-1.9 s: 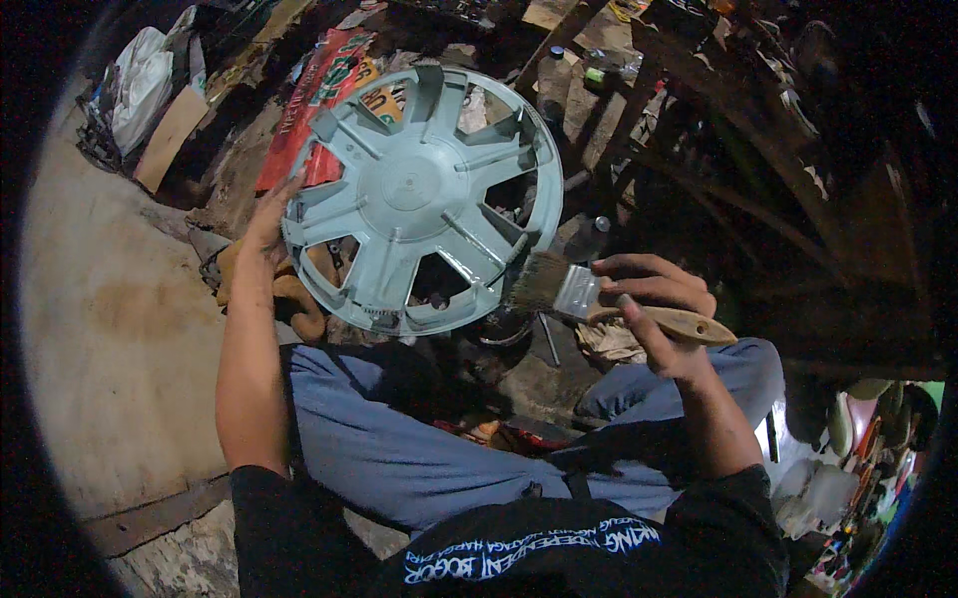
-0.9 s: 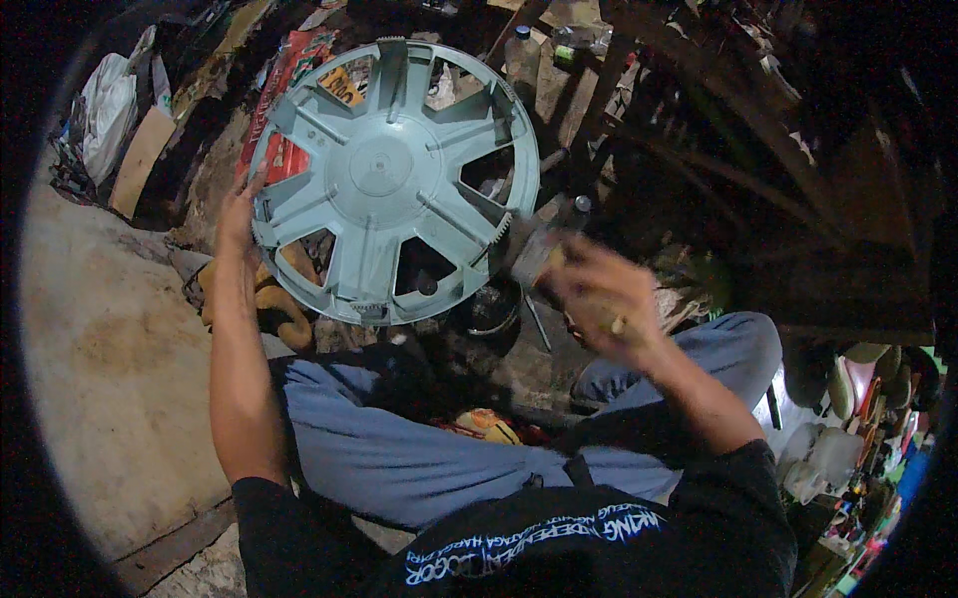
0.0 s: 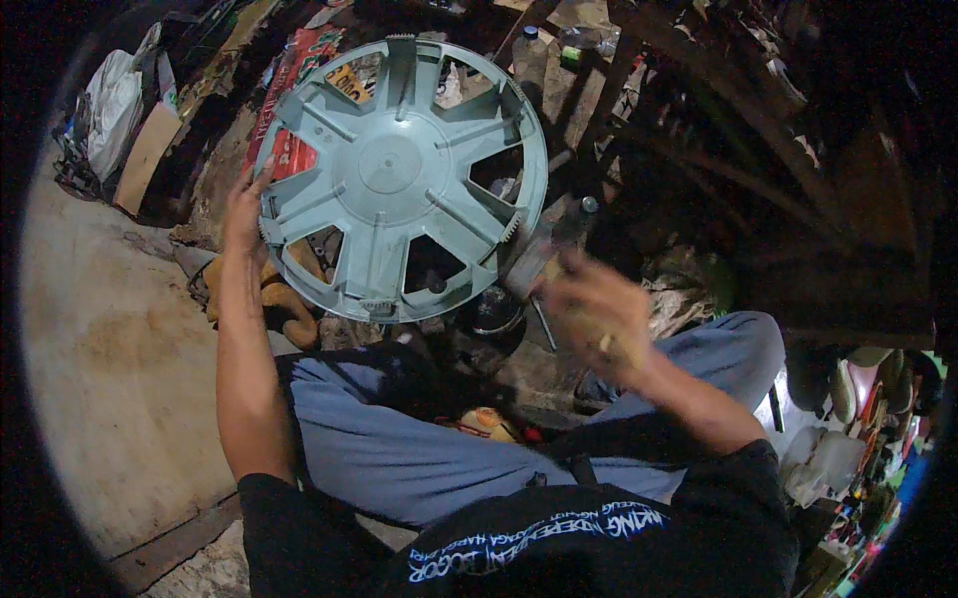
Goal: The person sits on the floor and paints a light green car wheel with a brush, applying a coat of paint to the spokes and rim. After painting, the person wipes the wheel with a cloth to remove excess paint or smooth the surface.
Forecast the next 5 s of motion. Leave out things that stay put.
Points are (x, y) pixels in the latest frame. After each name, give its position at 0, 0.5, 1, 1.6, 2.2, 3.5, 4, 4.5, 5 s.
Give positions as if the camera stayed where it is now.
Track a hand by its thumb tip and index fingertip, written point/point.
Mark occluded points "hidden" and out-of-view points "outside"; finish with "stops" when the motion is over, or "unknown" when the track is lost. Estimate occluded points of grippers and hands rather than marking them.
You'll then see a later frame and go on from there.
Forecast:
light green plastic wheel cover: (389, 166) (387, 163) (385, 172) (376, 184) (375, 185) (431, 134) (547, 82) (573, 68) (577, 81)
wooden-handled paintbrush: (563, 290) (585, 262) (588, 248) (632, 188) (610, 242) (737, 190) (717, 212) (684, 207) (604, 240)
left hand: (271, 161)/(265, 162) (268, 165)/(266, 163) (269, 162)/(267, 162) (264, 162)/(261, 164) (264, 166)/(262, 164) (264, 134)/(255, 134) (391, 109)/(379, 92) (418, 132)/(397, 104) (398, 157)/(412, 133)
right hand: (568, 302)/(560, 279) (561, 292)/(559, 273) (593, 248)/(591, 229) (617, 221)/(605, 205) (595, 277)/(586, 248) (747, 192)/(741, 165) (706, 217)/(704, 196) (668, 218)/(667, 192) (581, 243)/(582, 205)

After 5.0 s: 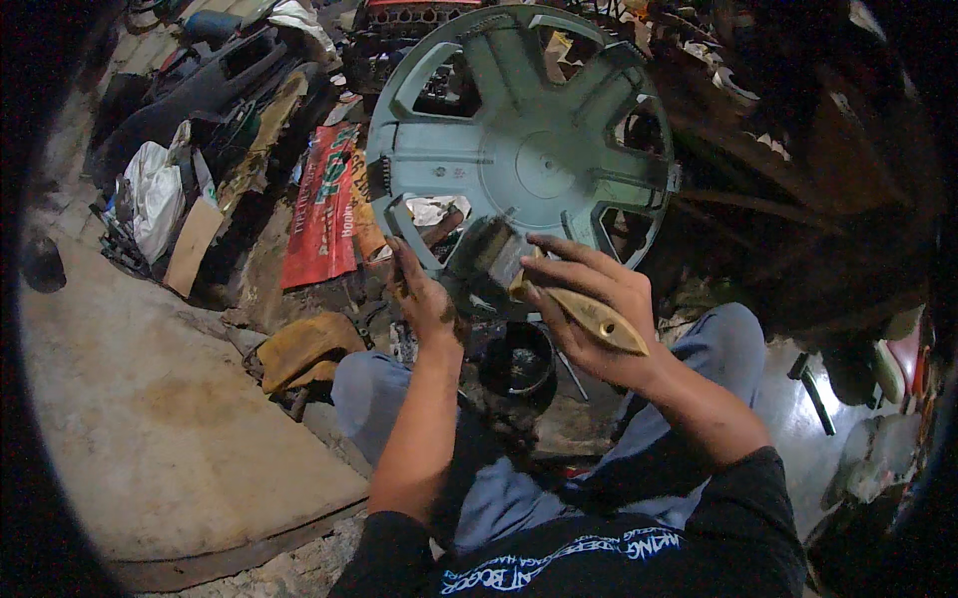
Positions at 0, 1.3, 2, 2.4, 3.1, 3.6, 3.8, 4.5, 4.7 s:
light green plastic wheel cover: (539, 163) (563, 183) (562, 180) (563, 184) (542, 168) (554, 169) (533, 164) (522, 170) (527, 173)
wooden-handled paintbrush: (554, 290) (541, 284) (564, 269) (532, 299) (620, 234) (567, 306) (559, 299) (539, 291) (558, 265)
left hand: (410, 249)/(419, 228) (414, 248)/(446, 239) (408, 247)/(439, 234) (403, 253)/(437, 242) (378, 258)/(407, 241) (385, 263)/(413, 257) (375, 274)/(410, 267) (370, 285)/(396, 281) (372, 287)/(400, 280)
right hand: (539, 296)/(531, 269) (535, 306)/(520, 296) (552, 296)/(539, 282) (525, 311)/(522, 311) (602, 227)/(597, 205) (555, 316)/(554, 299) (559, 310)/(553, 287) (528, 327)/(519, 298) (549, 296)/(547, 267)

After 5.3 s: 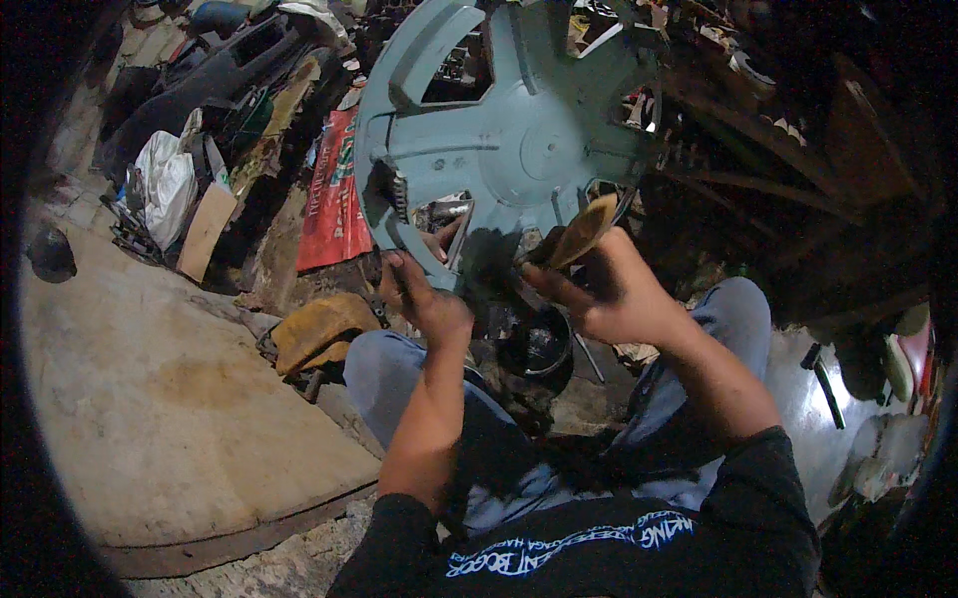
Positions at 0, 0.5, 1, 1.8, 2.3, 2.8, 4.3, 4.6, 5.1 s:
light green plastic wheel cover: (542, 145) (526, 133) (520, 114) (590, 153) (583, 223) (507, 151) (477, 204) (477, 199) (472, 188)
wooden-handled paintbrush: (563, 247) (579, 259) (741, 179) (730, 195) (761, 191) (789, 185) (571, 308) (561, 304) (559, 295)
left hand: (404, 249)/(423, 247) (378, 256)/(403, 245) (363, 253)/(395, 232) (351, 251)/(377, 210) (347, 292)/(380, 231) (334, 277)/(348, 254) (301, 368)/(374, 346) (316, 353)/(388, 346) (324, 354)/(373, 326)
right hand: (555, 275)/(556, 254) (569, 279)/(566, 256) (760, 176)/(739, 168) (724, 180)/(707, 187) (736, 162)/(719, 171) (806, 175)/(781, 156) (553, 311)/(548, 295) (554, 301)/(553, 289) (555, 293)/(551, 286)

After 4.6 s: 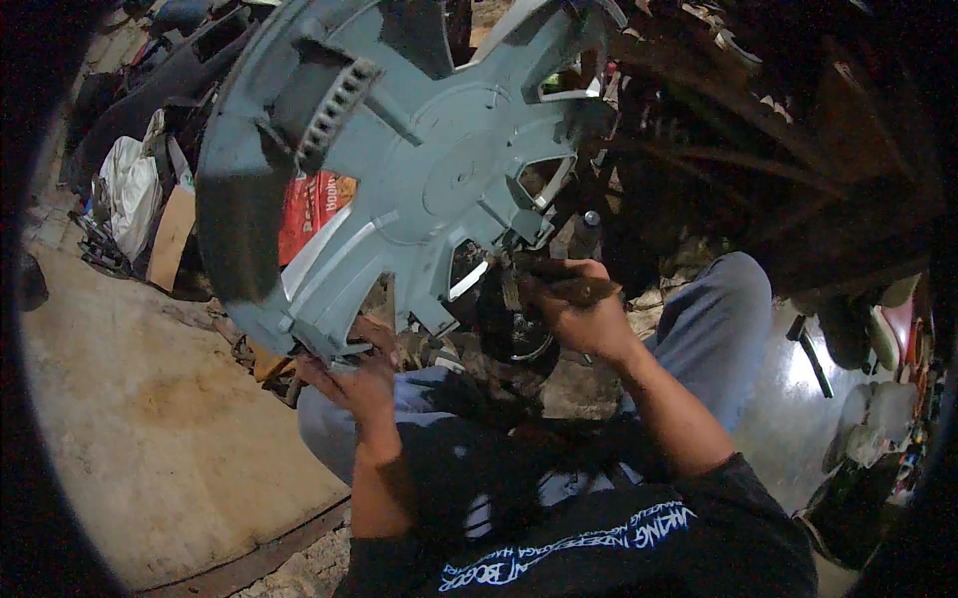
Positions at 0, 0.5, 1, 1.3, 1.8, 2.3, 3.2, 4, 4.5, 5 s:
light green plastic wheel cover: (454, 179) (449, 167) (438, 161) (469, 165) (546, 200) (460, 186) (411, 207) (458, 209) (478, 181) (475, 172)
wooden-handled paintbrush: (551, 286) (548, 277) (546, 261) (598, 276) (598, 319) (581, 317) (569, 299) (563, 303) (549, 302) (552, 287)
left hand: (292, 358)/(367, 343) (300, 358)/(350, 323) (310, 339)/(362, 306) (308, 330)/(382, 311) (325, 348)/(394, 324) (295, 357)/(361, 336) (311, 361)/(335, 352) (342, 337)/(370, 339) (339, 337)/(370, 323) (317, 313)/(372, 306)
right hand: (543, 282)/(540, 270) (543, 274)/(538, 267) (547, 256)/(542, 240) (596, 279)/(587, 257) (599, 332)/(588, 304) (578, 334)/(570, 303) (569, 305)/(566, 276) (561, 301)/(558, 275) (546, 297)/(542, 276) (557, 283)/(553, 260)

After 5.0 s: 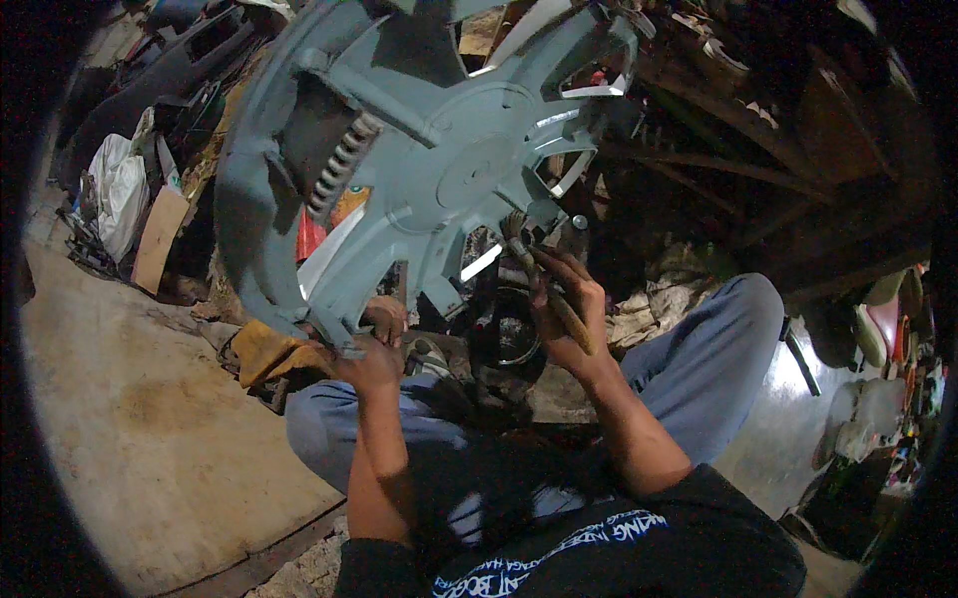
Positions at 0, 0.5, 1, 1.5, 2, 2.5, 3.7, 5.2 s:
light green plastic wheel cover: (469, 170) (465, 172) (455, 173) (438, 168) (459, 165) (476, 168) (535, 174) (505, 160)
wooden-handled paintbrush: (545, 284) (582, 276) (587, 270) (562, 265) (554, 278) (591, 269) (629, 287) (633, 259)
left hand: (308, 311)/(364, 305) (296, 332)/(355, 324) (290, 323)/(362, 330) (306, 319)/(353, 309) (302, 332)/(369, 327) (316, 335)/(376, 324) (380, 325)/(384, 292) (359, 327)/(387, 304)
right hand: (550, 280)/(545, 258) (561, 275)/(566, 256) (561, 265)/(569, 244) (558, 274)/(566, 262) (547, 283)/(548, 261) (583, 287)/(580, 249) (618, 274)/(617, 241) (622, 261)/(625, 239)

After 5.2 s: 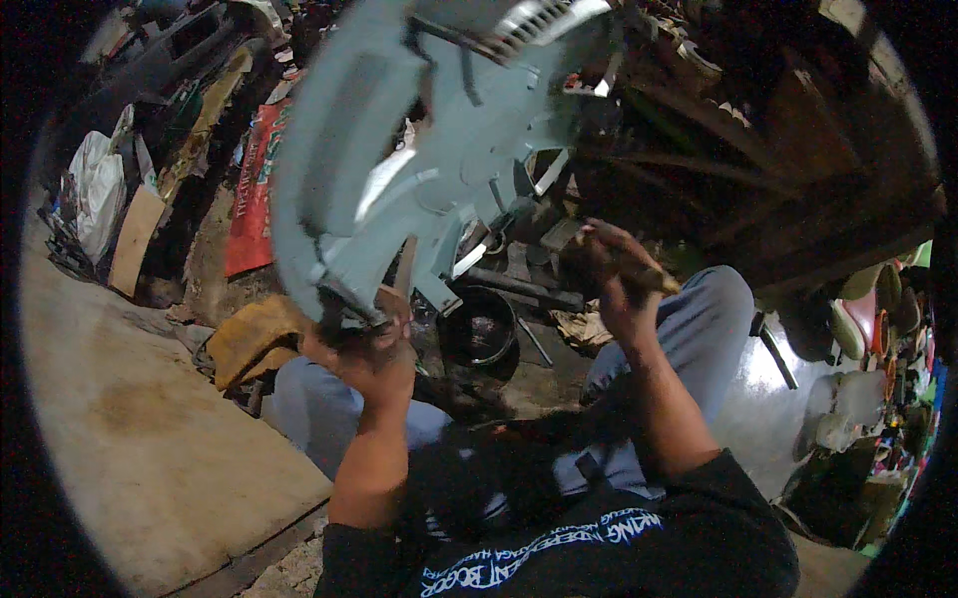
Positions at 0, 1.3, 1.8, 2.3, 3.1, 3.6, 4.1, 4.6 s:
light green plastic wheel cover: (472, 157) (500, 186) (501, 195) (504, 196) (504, 193) (484, 185) (474, 181) (463, 173)
wooden-handled paintbrush: (599, 253) (547, 268) (544, 259) (578, 232) (552, 250) (529, 255) (548, 245) (559, 231)
left hand: (328, 323)/(356, 301) (432, 314)/(351, 249) (427, 315)/(355, 252) (418, 314)/(354, 257) (441, 322)/(364, 254) (428, 326)/(347, 252) (429, 323)/(346, 244) (411, 310)/(330, 252)
right hand: (588, 255)/(591, 233) (526, 252)/(515, 234) (518, 244)/(514, 224) (539, 228)/(535, 213) (530, 247)/(525, 227) (517, 246)/(509, 231) (525, 239)/(524, 225) (530, 247)/(533, 225)

